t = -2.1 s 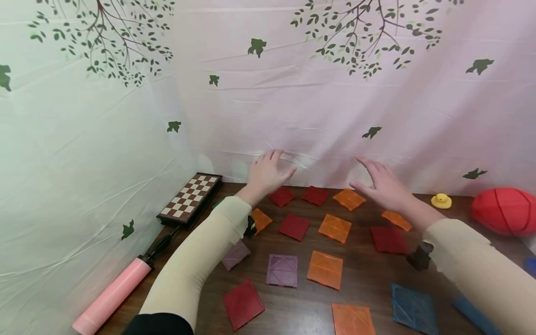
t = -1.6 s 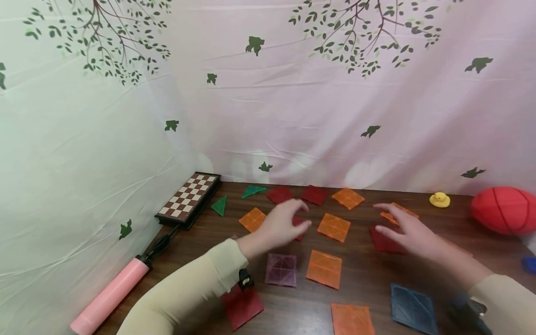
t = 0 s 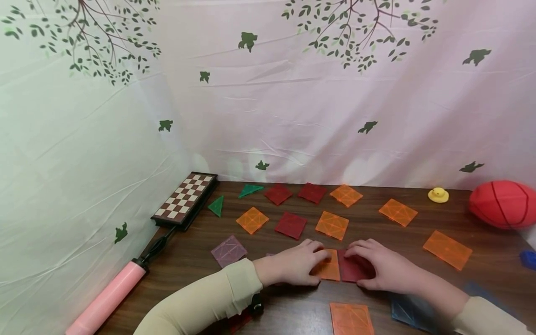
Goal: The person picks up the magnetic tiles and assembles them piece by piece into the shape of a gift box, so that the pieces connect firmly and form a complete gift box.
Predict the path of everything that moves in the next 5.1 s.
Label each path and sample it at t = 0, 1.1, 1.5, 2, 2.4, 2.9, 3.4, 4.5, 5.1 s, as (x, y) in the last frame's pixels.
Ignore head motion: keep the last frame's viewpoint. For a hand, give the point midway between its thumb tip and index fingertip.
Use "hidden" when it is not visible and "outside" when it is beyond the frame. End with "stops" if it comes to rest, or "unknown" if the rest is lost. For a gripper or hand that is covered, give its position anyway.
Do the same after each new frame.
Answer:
orange square magnetic tile: (332, 225) (334, 226) (346, 232) stops
red square magnetic tile: (291, 225) (291, 225) (291, 225) (291, 225) (293, 226) (296, 226) (310, 227) (316, 231) (316, 232)
blue square magnetic tile: (412, 311) (412, 311) (412, 311) (412, 311) (412, 311) (412, 311) (412, 311) (412, 311) (404, 293)
right hand: (355, 274) (339, 230) (351, 238) (353, 244) (352, 263) (351, 267) (348, 266) (373, 266) (396, 299)

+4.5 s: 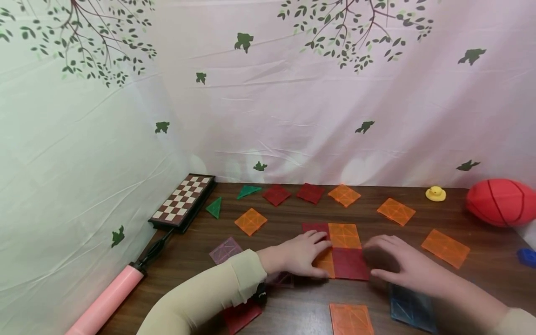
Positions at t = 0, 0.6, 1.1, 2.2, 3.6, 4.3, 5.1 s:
blue square magnetic tile: (412, 308) (403, 291) (380, 246) (372, 235) (372, 235) (372, 235) (368, 235)
orange square magnetic tile: (446, 248) (446, 248) (446, 248) (438, 245) (380, 265) (378, 266) (373, 266)
purple square magnetic tile: (280, 279) hidden hidden hidden hidden (281, 272) (287, 260)
left hand: (337, 260) (342, 269) (341, 270) (342, 270) (342, 269) (294, 271) (293, 266)
right hand: (372, 265) (396, 297) (378, 251) (435, 239) (375, 265) (366, 267) (362, 267)

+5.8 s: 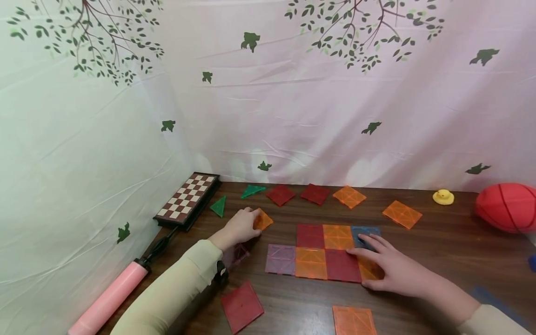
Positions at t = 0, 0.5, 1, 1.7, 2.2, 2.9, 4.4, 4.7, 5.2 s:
orange square magnetic tile: (261, 221) (283, 229) stops
orange square magnetic tile: (349, 196) (349, 196) (349, 196) (345, 197) (340, 204) (332, 214) (336, 215) stops
red square magnetic tile: (314, 195) (314, 195) (314, 195) (314, 195) (314, 195) (314, 195) (309, 212) stops
left hand: (266, 225) (286, 233) (292, 241) (304, 263) (305, 263) (304, 263) (305, 263) (306, 264) (319, 274)

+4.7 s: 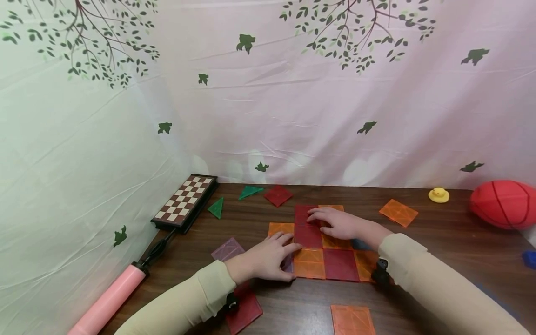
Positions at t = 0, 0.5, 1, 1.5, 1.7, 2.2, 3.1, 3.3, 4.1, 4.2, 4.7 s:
orange square magnetic tile: (353, 321) (353, 321) (364, 322) (356, 312) (354, 302) (347, 300) stops
red square magnetic tile: (245, 312) (245, 312) (245, 312) (245, 312) (245, 312) (245, 312) (282, 314) (299, 307) (317, 303) (318, 303) (322, 307)
left hand: (303, 263) (316, 273) outside (362, 331) (357, 319) (306, 293) (294, 320) (308, 313) (333, 304) (336, 302) (340, 303)
right hand: (320, 228) (349, 251) (367, 268) (367, 268) (367, 269) (365, 268) (365, 267) (366, 267) (366, 267) (366, 267) (377, 257)

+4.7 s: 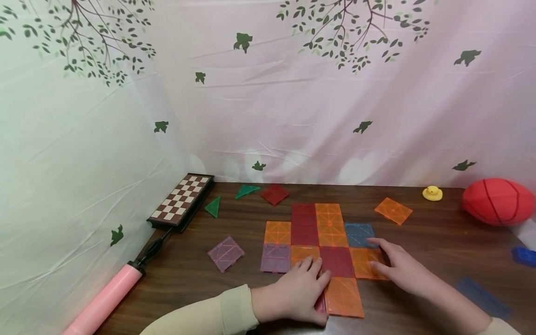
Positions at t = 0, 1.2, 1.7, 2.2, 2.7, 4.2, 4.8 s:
blue square magnetic tile: (361, 234) (354, 227) (350, 225) stops
orange square magnetic tile: (369, 263) (361, 255) (357, 254) stops
purple square magnetic tile: (276, 259) (276, 259) (276, 259) (276, 259) (280, 259) (285, 250) (288, 248)
orange square magnetic tile: (277, 233) (277, 233) (277, 233) (277, 233) (282, 232) (286, 223) (289, 221)
orange square magnetic tile: (343, 297) (348, 286) (350, 276) (349, 271) (342, 271) stops
red square magnetic tile: (319, 302) hidden hidden (294, 265) (306, 268) stops
left hand: (336, 300) (348, 297) (347, 285) (345, 279) (290, 233) (287, 239) (292, 248)
right hand: (373, 254) (366, 231) (362, 231) (360, 233) (360, 233) (361, 232) (363, 225)

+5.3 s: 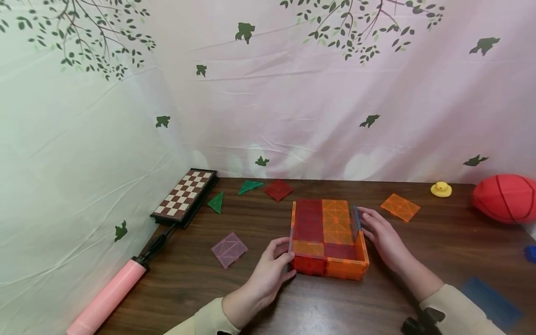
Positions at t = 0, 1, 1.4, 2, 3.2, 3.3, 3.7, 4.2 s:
orange square magnetic tile: (309, 249) (294, 235) (294, 235) (299, 230) (306, 234) stops
red square magnetic tile: (340, 251) (303, 256) (302, 255) (301, 250) (307, 254) stops
orange square magnetic tile: (338, 232) (333, 247) (333, 246) (333, 251) (338, 256) stops
red square magnetic tile: (309, 230) (321, 228) (320, 228) (329, 231) (335, 235) stops
blue square magnetic tile: (356, 222) (342, 264) (342, 263) (337, 268) (345, 274) stops
orange square magnetic tile: (362, 251) (308, 274) (308, 273) (301, 267) (306, 271) stops
purple square magnetic tile: (291, 245) (287, 216) (287, 215) (298, 210) (305, 213) stops
orange square magnetic tile: (293, 218) (313, 209) (313, 208) (327, 210) (334, 214) stops
orange square magnetic tile: (336, 209) (359, 241) (365, 248) (369, 261) (366, 260) (365, 260) (363, 255) (363, 254)
red square magnetic tile: (309, 208) (345, 222) (344, 222) (358, 231) (357, 229) (356, 228) stops
orange square magnetic tile: (346, 269) (286, 260) (285, 260) (284, 249) (290, 251) stops
red square magnetic tile: (310, 265) (278, 233) (277, 232) (284, 222) (291, 225) stops
left hand: (296, 248) (276, 218) (279, 237) (288, 231) (295, 235) stops
right hand: (367, 211) (371, 251) (373, 216) (381, 231) (374, 227) (372, 227) (367, 227) (389, 202)

